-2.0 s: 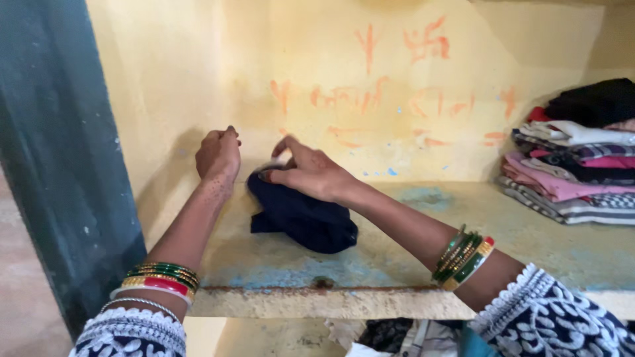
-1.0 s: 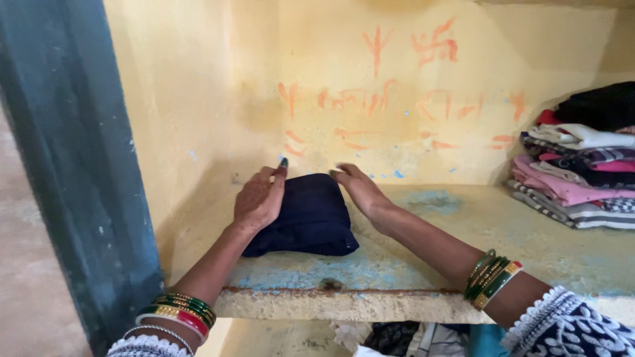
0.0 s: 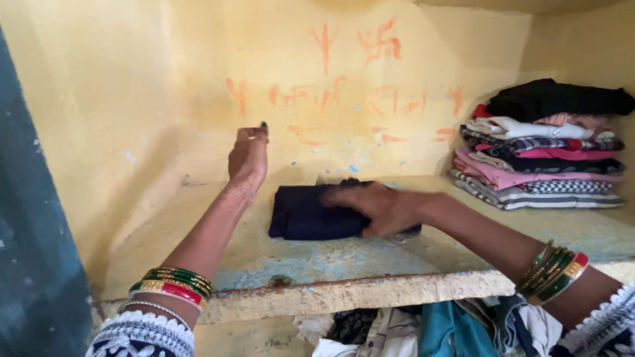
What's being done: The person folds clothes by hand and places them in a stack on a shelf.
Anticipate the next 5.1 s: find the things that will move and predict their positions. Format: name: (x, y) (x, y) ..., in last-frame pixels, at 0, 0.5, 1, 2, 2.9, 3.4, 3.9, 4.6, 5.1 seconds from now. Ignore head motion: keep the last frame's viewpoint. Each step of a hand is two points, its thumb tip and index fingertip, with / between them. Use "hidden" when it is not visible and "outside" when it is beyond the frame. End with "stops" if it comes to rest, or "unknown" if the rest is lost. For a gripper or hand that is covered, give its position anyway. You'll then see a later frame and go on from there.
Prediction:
navy folded garment: (332, 211) (346, 217) (340, 214) (349, 209) (349, 219) (349, 209) (421, 122) (552, 98) (552, 99)
left hand: (259, 125)/(257, 136) (337, 192)/(328, 190) (315, 194)/(278, 178) (287, 184)/(306, 192) (344, 195)/(321, 179) (325, 203)/(293, 194) (376, 114)/(381, 116) (521, 88)/(497, 77) (527, 96)/(523, 86)
right hand: (365, 240)/(319, 202) (351, 196)/(345, 185) (358, 193)/(382, 182) (414, 166)/(388, 160) (358, 190)/(367, 167) (376, 207)/(371, 211) (463, 114)/(457, 107) (581, 82)/(604, 44) (583, 91)/(561, 85)

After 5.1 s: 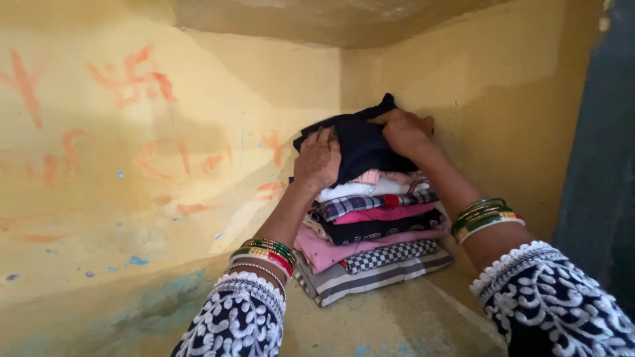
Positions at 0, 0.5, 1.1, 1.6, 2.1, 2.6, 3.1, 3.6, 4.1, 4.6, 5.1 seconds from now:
navy folded garment: (359, 142) (344, 141) (367, 129) stops
left hand: (335, 140)/(332, 127) (291, 149)/(268, 112) outside outside unknown
right hand: (391, 129)/(372, 123) (344, 124)/(342, 118) outside/(0, 213) outside outside unknown

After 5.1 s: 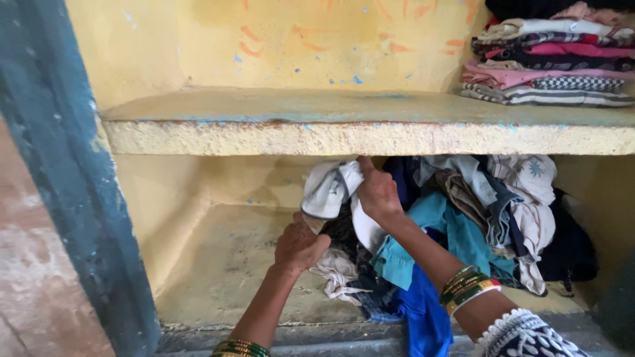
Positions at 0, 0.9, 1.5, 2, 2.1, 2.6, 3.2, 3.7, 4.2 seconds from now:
white Puma shirt with navy trim: (337, 196) (277, 214) (274, 229) (345, 149) (340, 89) outside outside outside (355, 5)
left hand: (322, 238)/(298, 218) (305, 163)/(295, 162) (306, 166)/(307, 172) outside outside outside outside outside outside
right hand: (369, 185)/(359, 162) (377, 225)/(368, 190) (348, 184)/(323, 191) (468, 18)/(411, 66) outside outside outside outside outside

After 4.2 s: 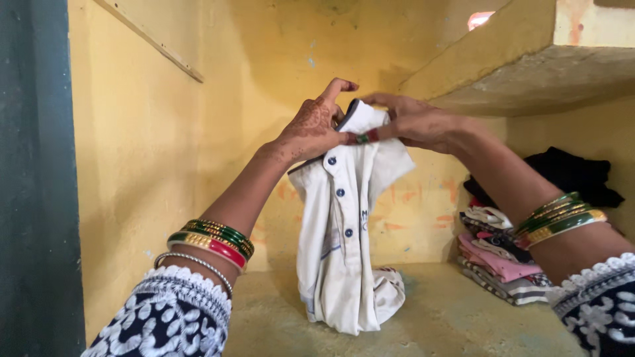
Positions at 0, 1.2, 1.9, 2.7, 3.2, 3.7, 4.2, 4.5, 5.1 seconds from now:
white Puma shirt with navy trim: (345, 223) (355, 213) (375, 231) (364, 253) (354, 141) (304, 182) (341, 174) (334, 184) (355, 199)
left hand: (350, 138)/(350, 86) (311, 124)/(308, 127) (313, 138)/(320, 136) (282, 179)/(271, 173) (262, 43)/(245, 17) (260, 58)/(247, 44) (251, 52)/(244, 43) (254, 57)/(250, 42) (276, 91)/(273, 95)
right hand: (370, 136)/(359, 101) (423, 119)/(403, 110) (416, 134)/(407, 132) (425, 190)/(440, 183) (429, 28)/(419, 17) (429, 49)/(419, 47) (425, 48)/(415, 52) (423, 52)/(409, 52) (430, 73)/(418, 82)

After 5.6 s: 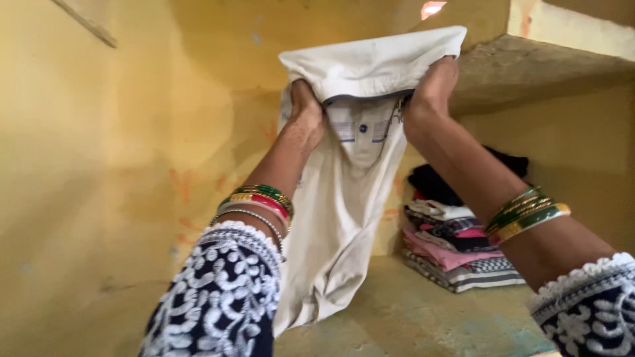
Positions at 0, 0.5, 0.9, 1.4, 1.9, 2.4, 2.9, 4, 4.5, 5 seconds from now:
white Puma shirt with navy trim: (342, 174) (322, 212) (309, 252) outside outside outside outside outside outside outside
left hand: (311, 81)/(315, 92) (229, 138)/(236, 143) (183, 185)/(183, 196) (153, 204)/(129, 207) (204, 334)/(194, 317) (197, 332)/(191, 304) (197, 332)/(192, 313) (204, 336)/(194, 317) (226, 328)/(200, 325) (310, 322)/(283, 298)
right hand: (438, 57)/(419, 49) (385, 103)/(381, 98) (334, 169)/(327, 170) (241, 204)/(226, 219) (211, 337)/(211, 308) (203, 340)/(205, 306) (207, 339)/(206, 309) (248, 339)/(258, 306) (300, 319)/(307, 300) (320, 314)/(313, 299)

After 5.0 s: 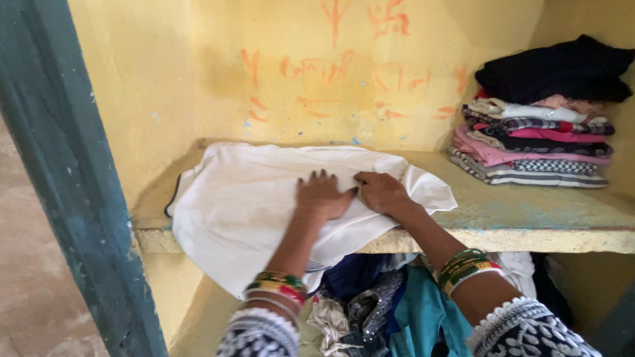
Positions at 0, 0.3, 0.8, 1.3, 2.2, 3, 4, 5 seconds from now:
white Puma shirt with navy trim: (298, 203) (301, 213) (290, 219) (287, 221) (289, 204) (352, 132) (372, 99) (367, 52)
left hand: (354, 189)/(333, 172) (312, 194)/(285, 171) (378, 206)/(373, 198) (381, 232)/(382, 223) (388, 179)/(379, 164) (330, 101)/(323, 89) (258, 36)/(256, 18) outside
right hand: (362, 187)/(357, 177) (365, 188)/(359, 178) (399, 149)/(393, 141) (427, 219)/(410, 208) (478, 136)/(474, 132) (543, 41)/(531, 33) (548, 33)/(538, 27) outside

